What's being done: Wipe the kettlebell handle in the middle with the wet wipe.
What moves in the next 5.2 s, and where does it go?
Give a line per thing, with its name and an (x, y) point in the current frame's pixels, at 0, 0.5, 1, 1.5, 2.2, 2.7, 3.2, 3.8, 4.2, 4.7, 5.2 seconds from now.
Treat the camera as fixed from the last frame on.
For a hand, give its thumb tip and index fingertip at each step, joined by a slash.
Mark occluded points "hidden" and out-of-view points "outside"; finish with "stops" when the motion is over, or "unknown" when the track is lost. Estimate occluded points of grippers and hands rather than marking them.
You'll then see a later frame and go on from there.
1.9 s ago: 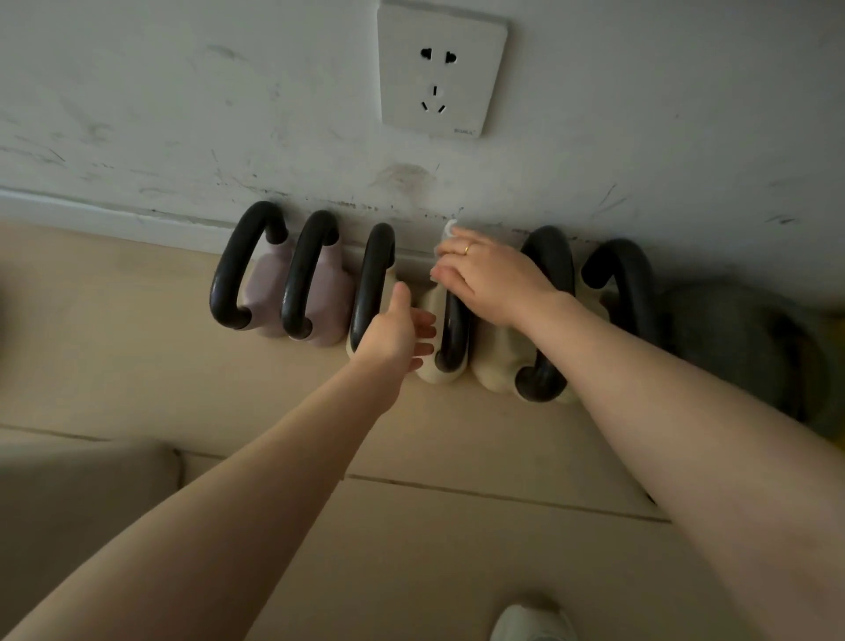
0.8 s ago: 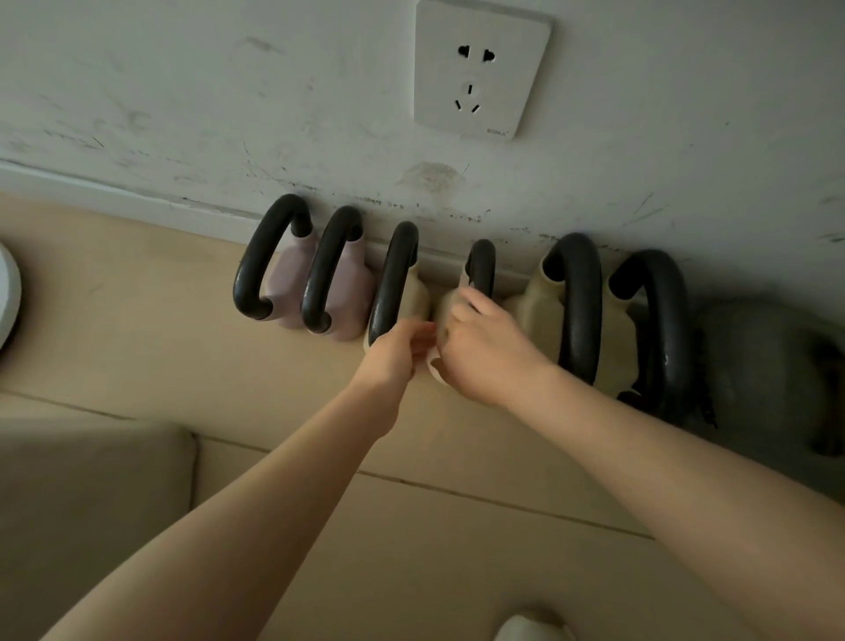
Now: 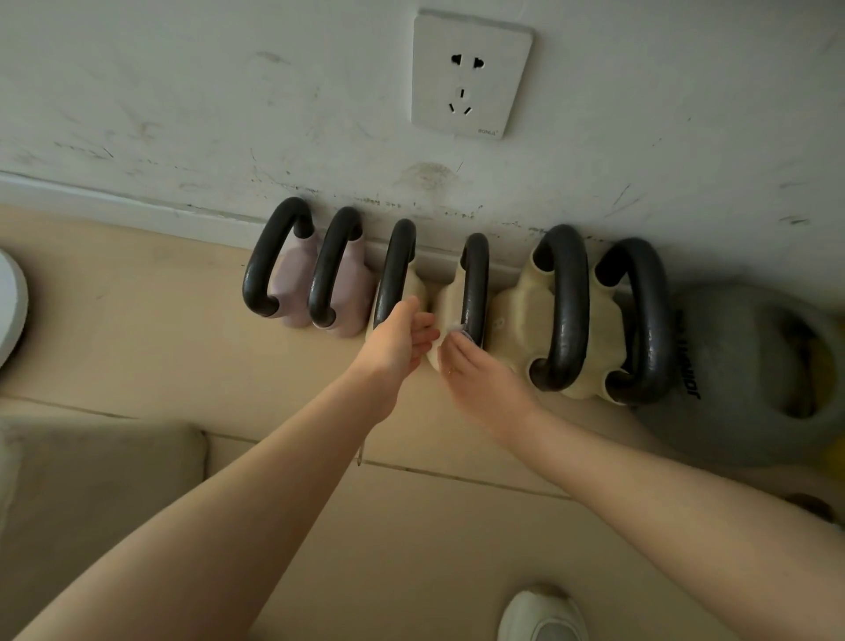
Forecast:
white wet wipe: (457, 332) (474, 301) (487, 327) (475, 326) (471, 262) (479, 253) (479, 257) (477, 238) (452, 262) (460, 240) (483, 254)
left hand: (416, 302)/(440, 316) (433, 305)/(463, 326) (439, 298)/(472, 327) (436, 298)/(470, 325) (461, 300)/(477, 297) (476, 297)/(468, 301) stops
right hand: (461, 380)/(445, 341) (447, 347)/(479, 299) (448, 367)/(465, 314) (484, 342)/(483, 312) (473, 246)/(476, 256) (473, 226)/(460, 245) (465, 222)/(468, 246) (476, 230)/(481, 244) (448, 243)/(459, 274) (469, 222)/(459, 238) (494, 267)/(481, 260)

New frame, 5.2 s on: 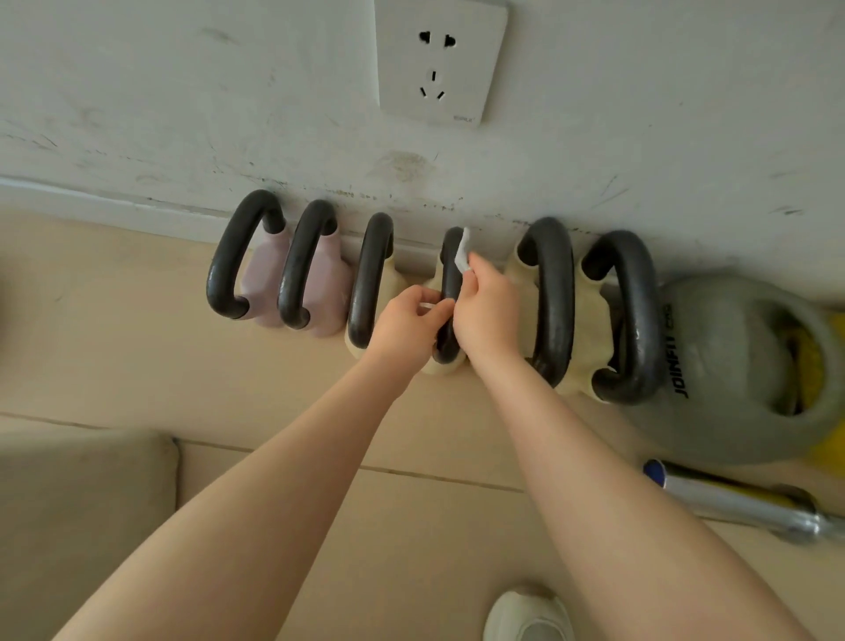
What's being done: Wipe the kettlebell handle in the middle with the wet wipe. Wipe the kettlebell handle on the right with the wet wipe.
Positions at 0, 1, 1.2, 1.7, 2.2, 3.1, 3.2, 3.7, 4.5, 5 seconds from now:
white wet wipe: (463, 251) (547, 377) (558, 366) (618, 331) (576, 349) (553, 307) (554, 307) (570, 351) (562, 371) (564, 322)
left hand: (454, 298)/(450, 300) (522, 355)/(539, 352) (517, 358)/(539, 360) (542, 311)/(540, 304) (548, 320)/(540, 306) (534, 282)/(545, 302) (532, 277)/(545, 299) (522, 296)/(547, 307) (508, 316)/(536, 326) (499, 313)/(514, 327)
right hand: (475, 265)/(461, 257) (533, 376)/(523, 348) (568, 353)/(563, 359) (612, 323)/(617, 334) (585, 338)/(587, 322) (567, 288)/(563, 283) (552, 320)/(568, 290) (561, 351)/(562, 323) (533, 366)/(568, 332) (524, 379)/(527, 336)

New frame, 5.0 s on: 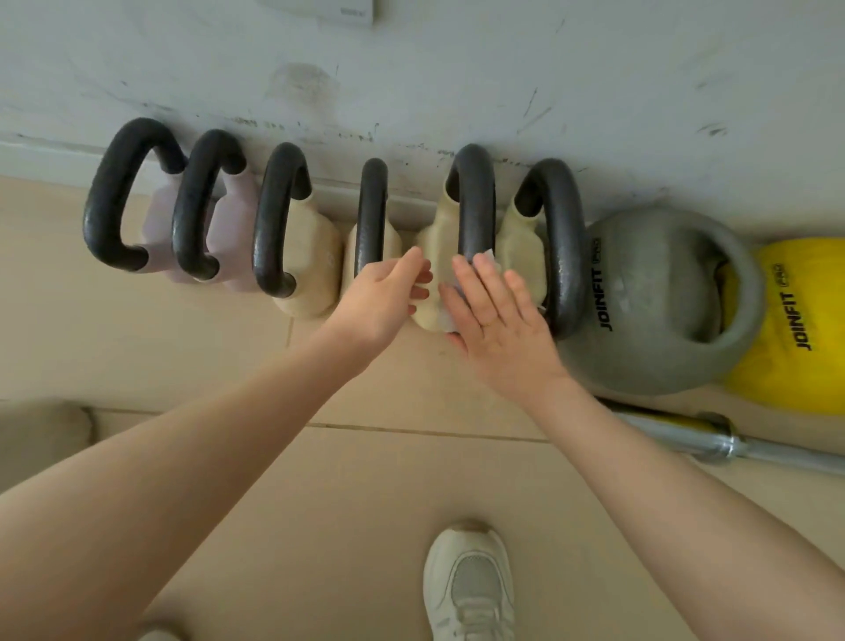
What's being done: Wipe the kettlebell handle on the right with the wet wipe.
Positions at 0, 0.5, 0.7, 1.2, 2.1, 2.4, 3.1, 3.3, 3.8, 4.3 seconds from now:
white wet wipe: (488, 256) (459, 270) (462, 243) (471, 243) (484, 244) (489, 237) (468, 210) (459, 201) (456, 183) (446, 162)
left hand: (415, 248)/(436, 264) (409, 258)/(429, 271) (406, 260)/(432, 278) (412, 253)/(442, 281) (453, 255)/(463, 273) (471, 271)/(448, 271) (476, 269)/(467, 256) (476, 272)/(463, 236) (485, 225)/(475, 217) (461, 262)/(464, 244)
right hand: (450, 320)/(450, 274) (462, 327)/(439, 298) (453, 304)/(447, 290) (448, 309)/(451, 276) (521, 219)/(461, 222) (495, 204)/(460, 212) (456, 233)/(446, 248) (452, 208)/(457, 231) (464, 158)/(446, 151) (452, 140)/(431, 150)

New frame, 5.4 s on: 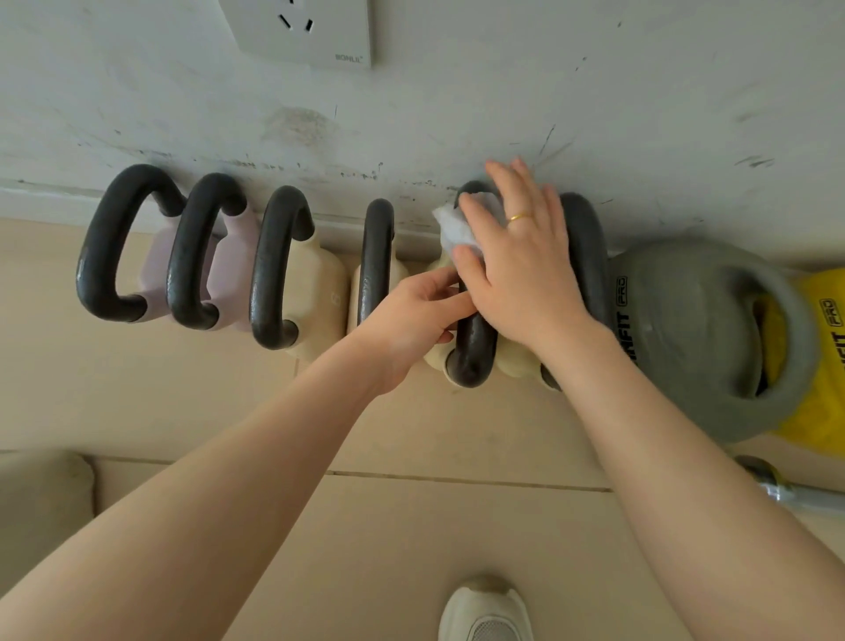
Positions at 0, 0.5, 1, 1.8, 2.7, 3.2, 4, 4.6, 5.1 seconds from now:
white wet wipe: (462, 225) (458, 238) (486, 219) (443, 215) (512, 314) (467, 328) (702, 341) (607, 335) (586, 314)
left hand: (490, 297)/(499, 280) (471, 293)/(485, 286) (452, 274)/(468, 270) (447, 267)/(471, 275) (429, 295)/(451, 309) (409, 278)/(449, 298) (640, 365)/(587, 321) (573, 337)/(606, 334) (530, 280)/(549, 305)
right hand: (465, 237)/(468, 195) (474, 239)/(475, 189) (493, 214)/(452, 218) (489, 211)/(446, 213) (517, 307)/(488, 288) (467, 373)/(444, 333) (733, 327)/(685, 339) (645, 313)/(612, 297) (593, 282)/(588, 285)

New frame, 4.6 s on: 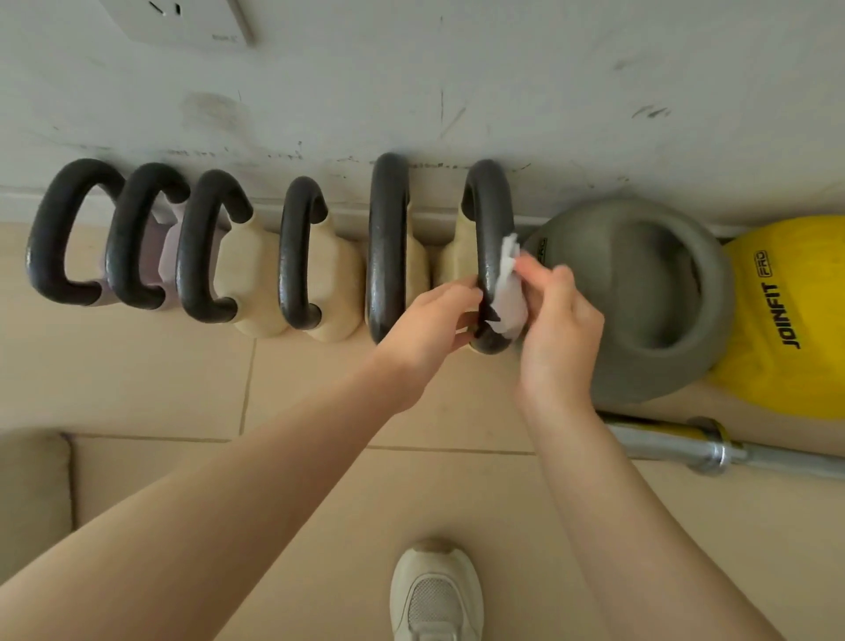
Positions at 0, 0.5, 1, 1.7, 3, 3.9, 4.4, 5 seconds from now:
white wet wipe: (508, 291) (494, 273) (493, 339) (484, 285) hidden (506, 302) (504, 262) (501, 221)
left hand: (478, 295)/(509, 290) (428, 240)/(469, 269) (435, 261)/(481, 294) (422, 262)/(473, 296) (425, 271)/(464, 290) (452, 273)/(485, 277) (492, 281)/(490, 273) (502, 272)/(491, 272)
right hand: (542, 266)/(511, 253) (497, 241)/(495, 245) (498, 337)/(515, 300) (470, 310)/(469, 277) (480, 330)/(475, 302) (507, 305)/(478, 316) (508, 248)/(489, 236) (504, 213)/(477, 215)

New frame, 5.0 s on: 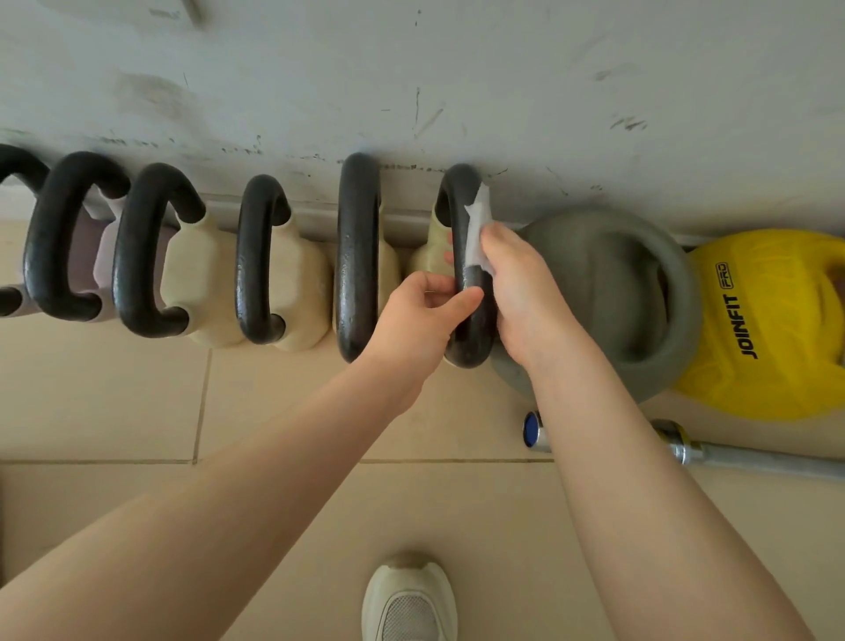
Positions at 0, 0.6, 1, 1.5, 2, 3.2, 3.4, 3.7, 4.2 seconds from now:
white wet wipe: (478, 231) (477, 233) (459, 203) (464, 224) (468, 246) hidden hidden (444, 200) (450, 206)
left hand: (479, 286)/(467, 284) (431, 268)/(461, 289) (386, 244)/(424, 281) (377, 252)/(419, 284) (428, 262)/(477, 276) (459, 274)/(469, 254) (484, 286)/(476, 264) (476, 291)/(477, 265) (478, 291)/(482, 259)
right hand: (481, 223)/(453, 224) (492, 243)/(489, 196) (451, 269)/(456, 276) (440, 319)/(467, 319) (448, 325)/(460, 254) (418, 215)/(445, 233) (411, 193)/(451, 232) (461, 157)/(439, 157) (476, 171)/(433, 194)

